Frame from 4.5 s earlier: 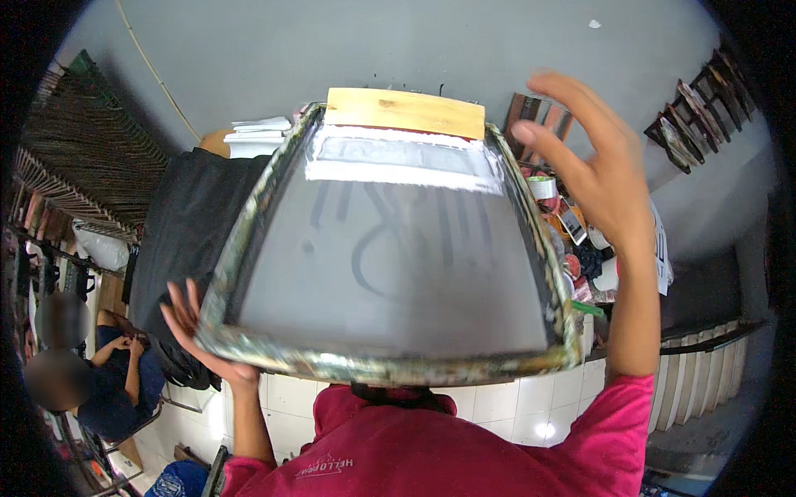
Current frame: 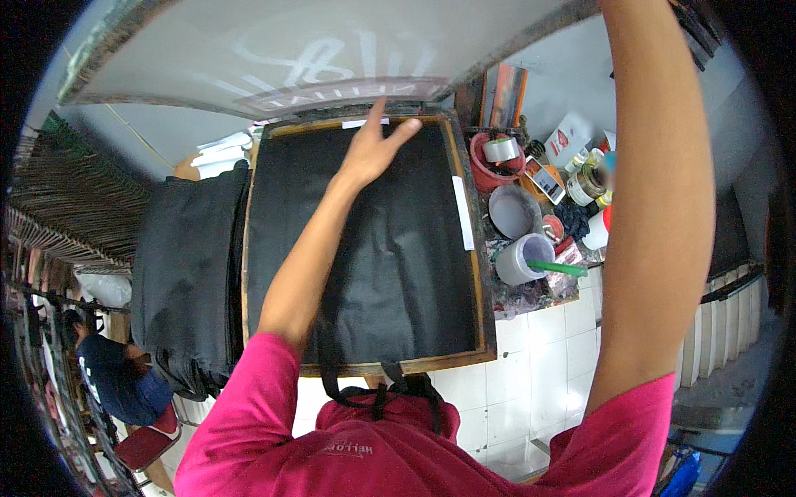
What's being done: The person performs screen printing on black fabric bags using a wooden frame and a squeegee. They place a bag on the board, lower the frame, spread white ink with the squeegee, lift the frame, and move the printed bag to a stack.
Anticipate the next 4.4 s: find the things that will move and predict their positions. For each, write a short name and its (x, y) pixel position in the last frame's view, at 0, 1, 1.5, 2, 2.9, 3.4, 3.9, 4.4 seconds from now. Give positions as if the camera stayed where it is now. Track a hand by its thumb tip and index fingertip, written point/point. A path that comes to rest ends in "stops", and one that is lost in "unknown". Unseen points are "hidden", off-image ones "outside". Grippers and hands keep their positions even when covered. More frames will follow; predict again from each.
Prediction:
wooden screen printing frame: (317, 31) (355, 246) (357, 241) (344, 238) (336, 234) (336, 234) (347, 240) (340, 234)
wooden squeegee: hidden (342, 118) (351, 192) (343, 124) (347, 155) (352, 190) (343, 118) (318, 112)
left hand: (414, 128)/(381, 101) (296, 370)/(312, 378) (295, 367)/(313, 378) (267, 350)/(283, 371) (288, 167)/(281, 160) (271, 226)/(247, 186) (284, 378)/(229, 320) (273, 378)/(192, 340)
right hand: outside (360, 130)/(363, 104) (364, 198)/(372, 181) (358, 136)/(368, 116) (362, 164)/(393, 147) (378, 190)/(384, 176) (361, 129)/(376, 107) (369, 85)/(384, 53)

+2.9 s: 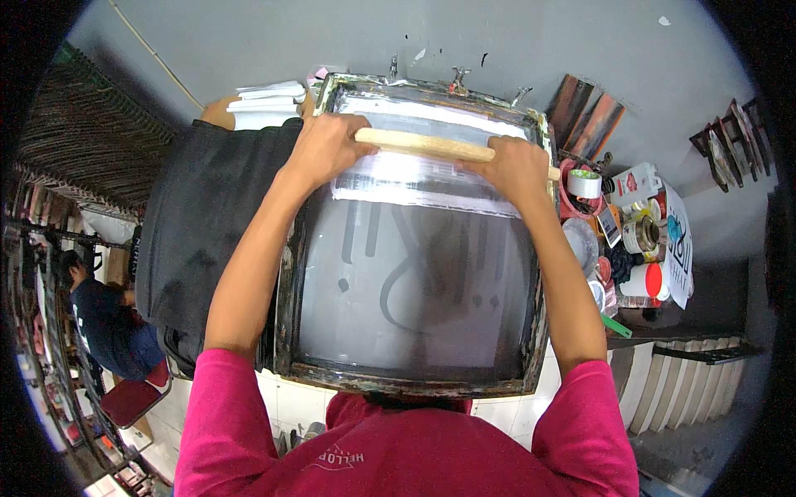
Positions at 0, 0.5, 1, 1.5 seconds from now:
wooden squeegee: (442, 149) (439, 192) (441, 101) (447, 104)
left hand: (373, 150)/(364, 137) (347, 226)/(322, 168) (323, 386)/(270, 321) (316, 391)/(227, 350)
right hand: (460, 168)/(496, 157) (472, 203)/(484, 192) (463, 124)/(483, 102) (529, 102)/(548, 65)

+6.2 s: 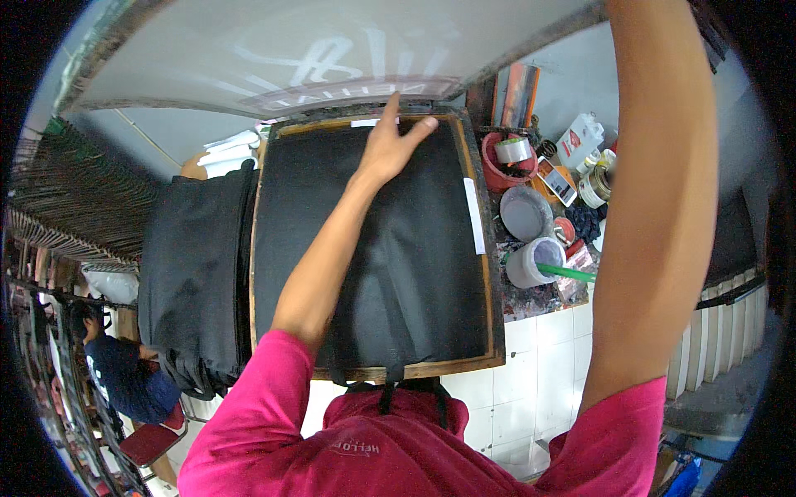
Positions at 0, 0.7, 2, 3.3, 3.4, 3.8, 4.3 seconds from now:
wooden screen printing frame: (323, 35) (358, 240) (341, 235) (343, 236) (343, 236) (353, 234) (358, 238)
wooden squeegee: hidden (345, 111) (352, 121) (358, 189) (363, 190) (357, 137) (354, 111)
left hand: (436, 123)/(394, 94) (302, 365)/(323, 372) (266, 334)/(284, 354) (294, 206)/(290, 190) (286, 217)/(277, 188) (280, 370)/(232, 307) (292, 377)/(230, 329)
right hand: outside (387, 112)/(405, 85) (368, 128)/(379, 110) (399, 193)/(402, 178) (400, 195)/(399, 180) (388, 148)/(396, 131) (377, 118)/(386, 88)

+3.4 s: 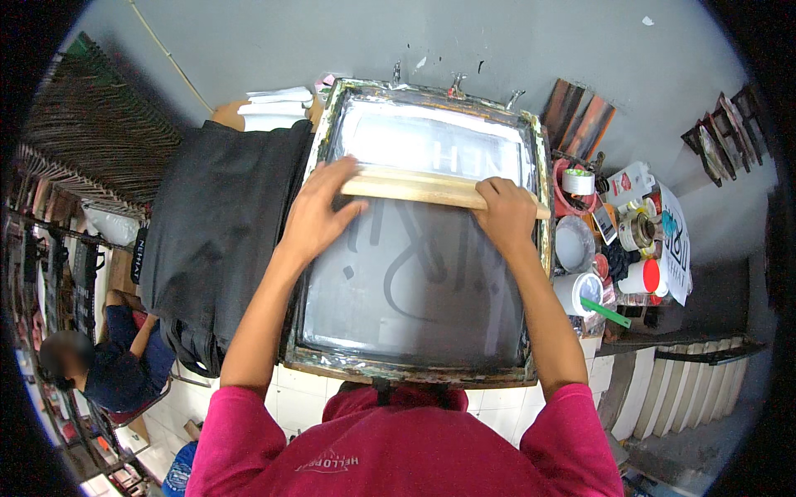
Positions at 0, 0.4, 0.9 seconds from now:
wooden squeegee: (442, 190) (443, 130) (441, 100)
left hand: (358, 203)/(354, 167) (317, 368)/(270, 291) (322, 372)/(262, 314)
right hand: (479, 205)/(483, 191) (474, 153)/(486, 137) (466, 116)/(479, 86)

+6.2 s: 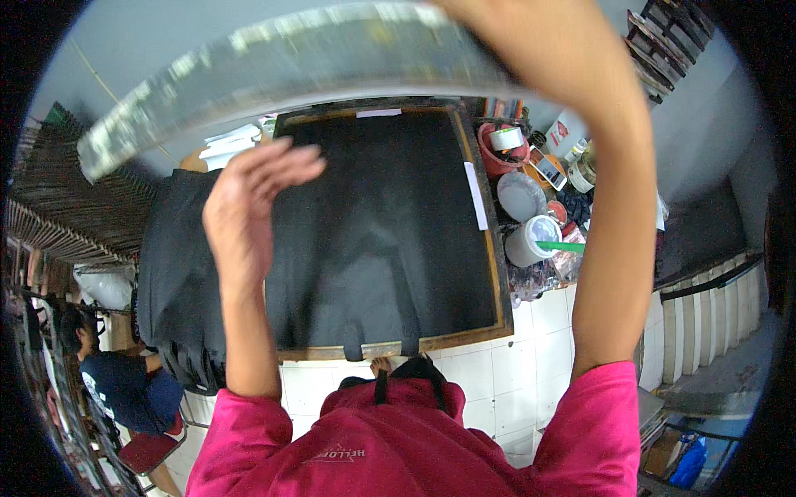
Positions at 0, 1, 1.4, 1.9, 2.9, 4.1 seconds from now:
wooden screen printing frame: (311, 62) (354, 231) (357, 226) (345, 211) (345, 211) (357, 221)
wooden squeegee: hidden (352, 129) (357, 167) (362, 107) (362, 173) (349, 103)
left hand: (234, 172)/(284, 141) (302, 353)/(323, 364) (303, 353)/(322, 375) (273, 201)/(274, 205) (298, 188)/(294, 177) (299, 362)/(235, 318)
right hand: (407, 13)/(448, 5) (369, 129)/(371, 109) (378, 172)/(374, 156) (373, 114)/(383, 97) (395, 177)/(402, 163) (375, 89)/(386, 64)

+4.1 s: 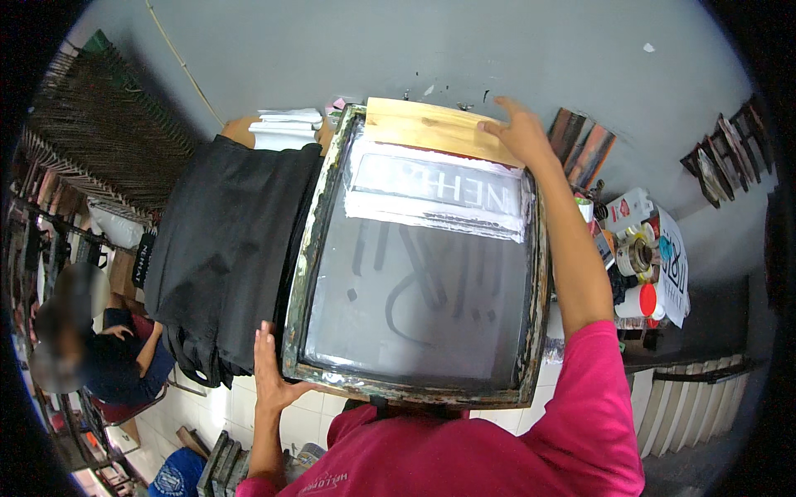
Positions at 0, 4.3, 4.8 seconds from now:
wooden screen printing frame: (420, 261) hidden (557, 96)
black fabric bag: (228, 246) (422, 268) (434, 275)
left hand: (321, 386)/(266, 333) (523, 213)/(488, 157) (535, 184)/(493, 137)

